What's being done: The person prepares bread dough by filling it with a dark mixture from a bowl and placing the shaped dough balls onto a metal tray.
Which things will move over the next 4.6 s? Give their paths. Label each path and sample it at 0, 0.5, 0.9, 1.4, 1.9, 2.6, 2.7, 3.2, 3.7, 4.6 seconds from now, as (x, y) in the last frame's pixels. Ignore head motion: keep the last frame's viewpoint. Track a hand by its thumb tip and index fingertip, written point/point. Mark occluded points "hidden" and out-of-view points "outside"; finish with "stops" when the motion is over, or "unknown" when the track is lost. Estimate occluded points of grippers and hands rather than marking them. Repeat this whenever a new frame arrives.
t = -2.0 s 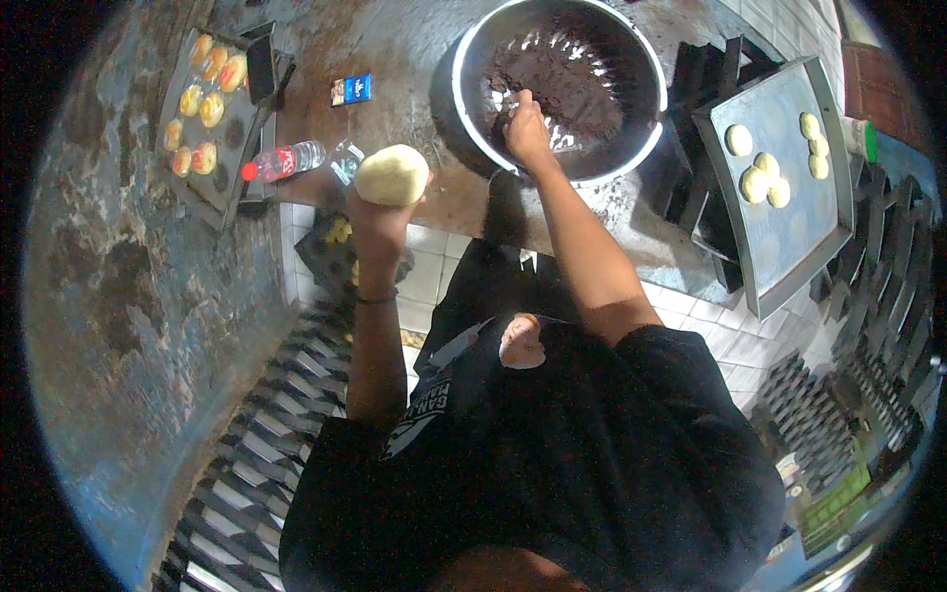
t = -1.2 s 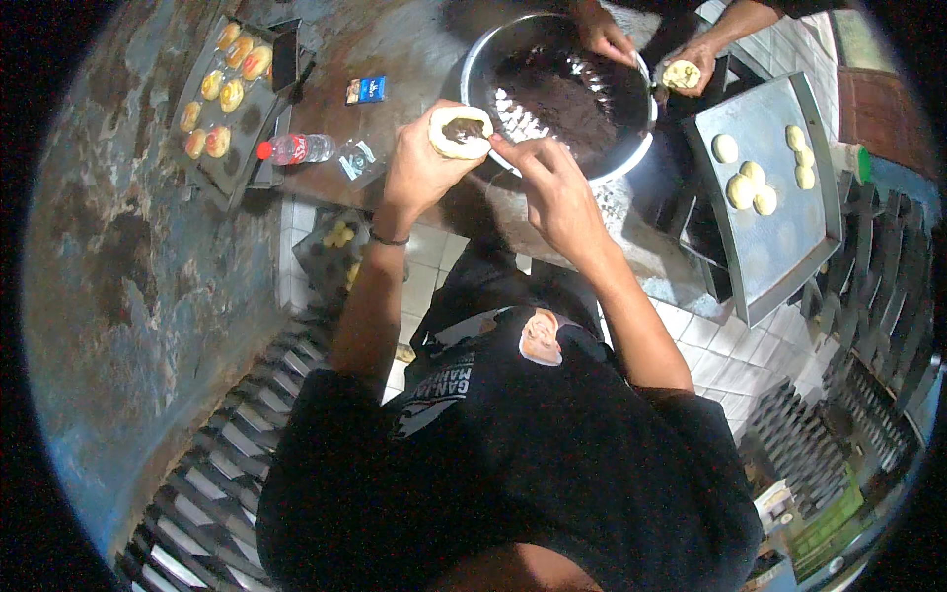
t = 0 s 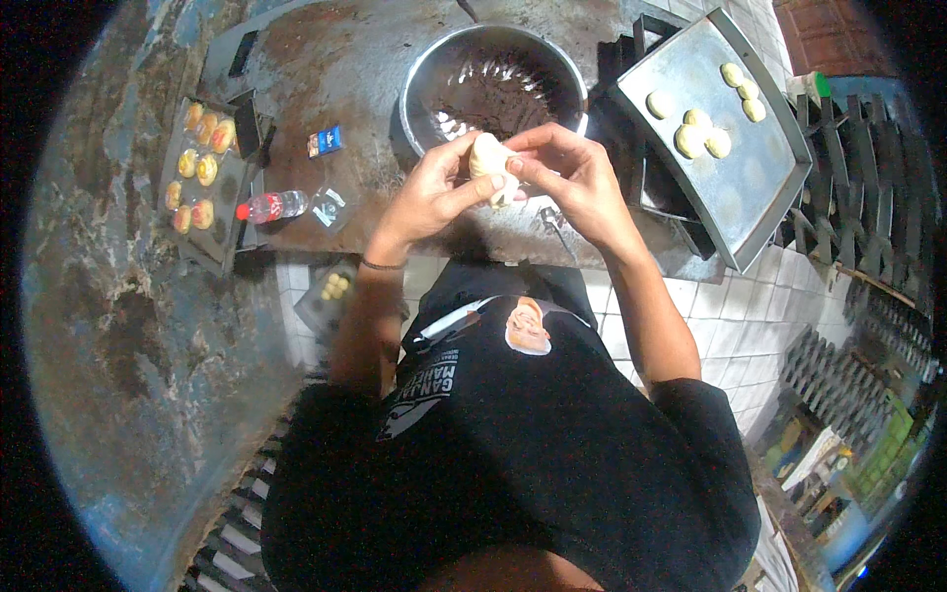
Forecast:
pale dough ball: (493, 166) (493, 154) (502, 160) (623, 142) (741, 198) (729, 210) stops
pale dough ball: (718, 142) (718, 142) (718, 142) (718, 142) (718, 142) (718, 142) (718, 142) (718, 142) (708, 137) (694, 139)
left hand: (501, 181)/(505, 157) (491, 157)/(498, 137) (502, 153)/(513, 134) (664, 148)/(660, 117) (755, 209)/(761, 149) (711, 192)/(721, 133) (697, 179)/(699, 117) (684, 164)/(680, 123) (694, 152)/(711, 120) (661, 79)/(678, 120)
right hand: (507, 176)/(509, 139) (511, 160)/(511, 134) (515, 183)/(508, 131) (606, 167)/(609, 119) (710, 216)/(707, 187) (721, 219)/(729, 194) (707, 216)/(723, 184) (710, 204)/(721, 175) (712, 147)/(708, 126) (692, 124)/(689, 126)

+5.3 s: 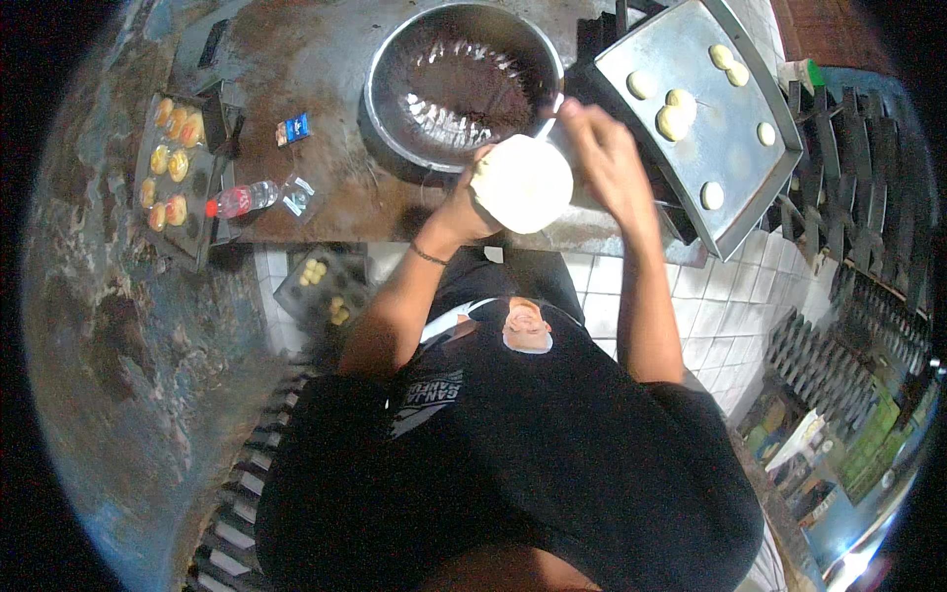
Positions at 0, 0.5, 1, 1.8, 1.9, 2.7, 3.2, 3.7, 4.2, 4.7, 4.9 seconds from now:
metal spoon: (549, 123) (514, 177) (448, 105) (406, 139) (388, 148) (547, 209) (545, 226) stops
pale dough ball: (522, 184) (360, 183) (340, 192) (340, 169) (351, 160) (424, 158) (455, 174) (461, 160) (494, 152) (605, 125) (695, 158)
left hand: (528, 214)/(520, 152) (378, 198)/(352, 182) (368, 192)/(359, 178) (373, 170)/(355, 157) (387, 162)/(366, 144) (458, 176)/(450, 159) (478, 203)/(481, 158) (450, 145)/(468, 134) (502, 143)/(512, 131) (642, 124)/(620, 94) (728, 180)/(725, 145)
right hand: (550, 123)/(561, 138) (515, 194)/(511, 172) (465, 119)/(462, 105) (433, 140)/(411, 139) (426, 150)/(400, 138) (532, 217)/(546, 195) (474, 171)/(477, 150) (467, 199)/(456, 122) (511, 185)/(509, 109) (609, 155)/(598, 121) (662, 151)/(658, 129)

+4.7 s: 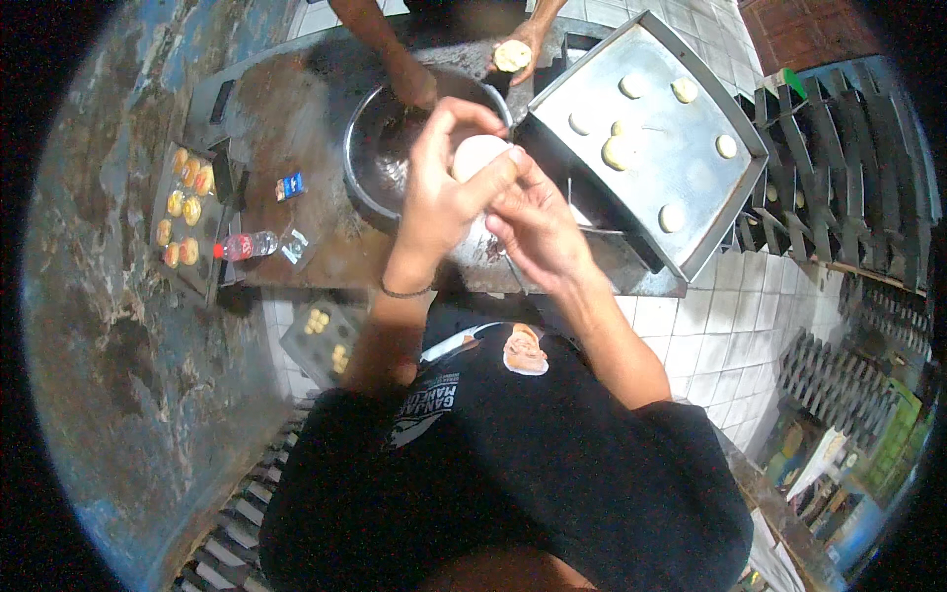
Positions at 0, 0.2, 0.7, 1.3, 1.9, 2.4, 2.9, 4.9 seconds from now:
metal spoon: (513, 269) (513, 269) (513, 269) (513, 269) (513, 269) (513, 269) (513, 269) (442, 175)
pale dough ball: (481, 160) (567, 171) (635, 165) (708, 178) (700, 174) stops
pale dough ball: (618, 152) (618, 152) (618, 152) (618, 152) (618, 152) (606, 146) (616, 186) (317, 221)
left hand: (519, 152)/(499, 131) (613, 183)/(601, 151) (659, 182)/(651, 131) (676, 178)/(671, 122) (528, 164)/(504, 132) (613, 125)/(619, 124) (619, 122)/(637, 143) (335, 218)/(332, 206)
right hand: (504, 186)/(498, 159) (559, 174)/(556, 155) (635, 212)/(628, 205) (701, 182)/(709, 168) (700, 161)/(710, 144) (615, 168)/(604, 158) (631, 182)/(619, 165) (463, 187)/(460, 169)

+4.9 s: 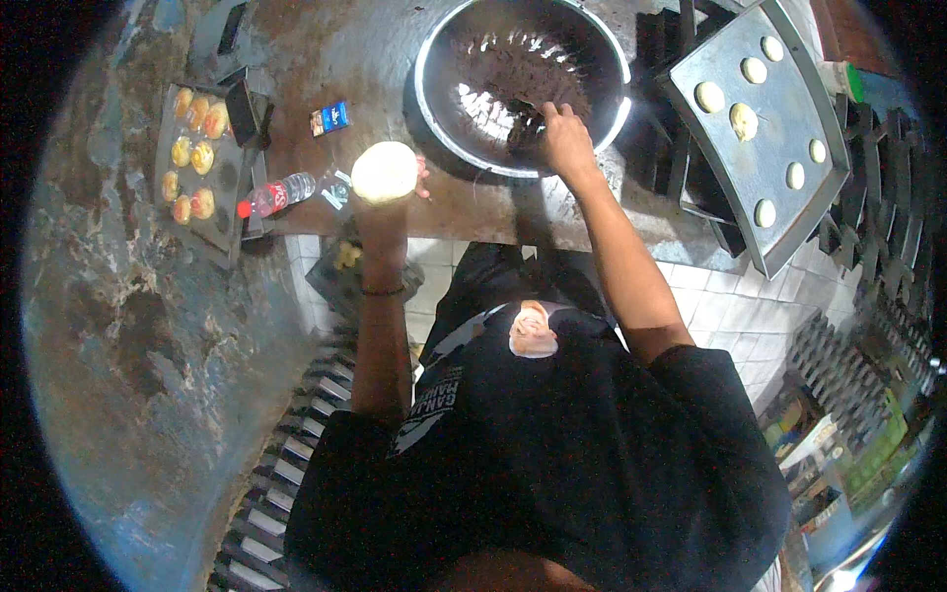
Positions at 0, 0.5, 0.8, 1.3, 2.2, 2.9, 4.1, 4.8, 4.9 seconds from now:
metal spoon: (533, 118) (527, 125) (512, 143) (455, 153) hidden (593, 225) stops
pale dough ball: (385, 173) (388, 167) (395, 166) (441, 149) (529, 191) (544, 206) (577, 197) (780, 231) (793, 253)
left hand: (413, 170)/(406, 153) (420, 161)/(408, 143) (431, 168)/(419, 147) (476, 160)/(460, 129) (540, 220)/(545, 191) (553, 242)/(558, 190) (565, 171)/(583, 142) (803, 254)/(796, 200) (817, 280)/(821, 230)
right hand: (552, 133)/(550, 112) (544, 134)/(546, 128) (533, 147)/(525, 149) (530, 180)/(479, 142) (539, 249)/(547, 163) (559, 222)/(568, 184) (598, 208)/(602, 152) (761, 236)/(747, 165) (770, 258)/(751, 190)

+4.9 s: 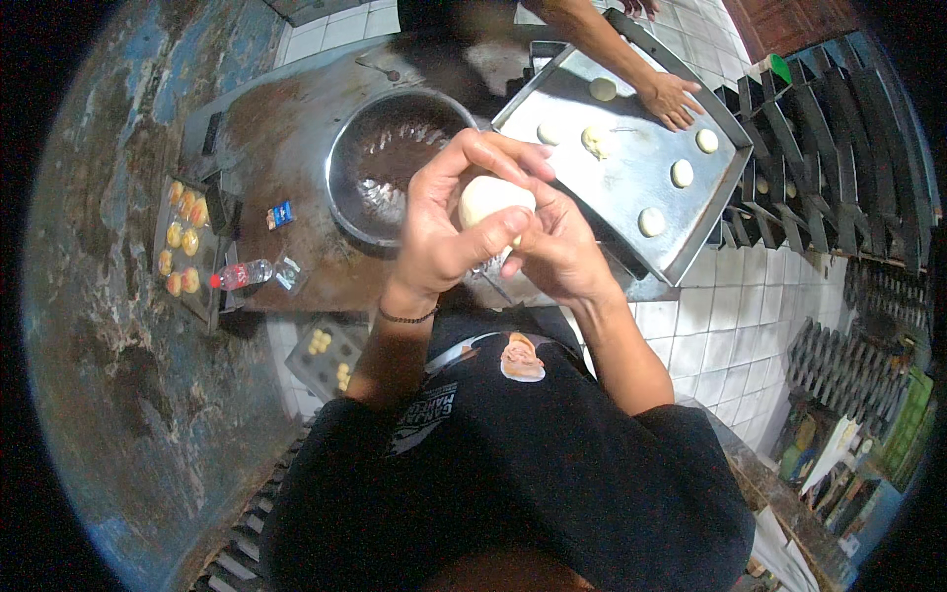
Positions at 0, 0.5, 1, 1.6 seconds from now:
pale dough ball: (494, 207) (583, 205) (621, 177) (593, 181)
left hand: (522, 216)/(518, 172) (643, 221)/(631, 164) (624, 185)/(620, 147) (573, 185)/(582, 148)
right hand: (511, 228)/(487, 181) (601, 225)/(589, 189) (617, 191)/(620, 162) (583, 194)/(594, 154)

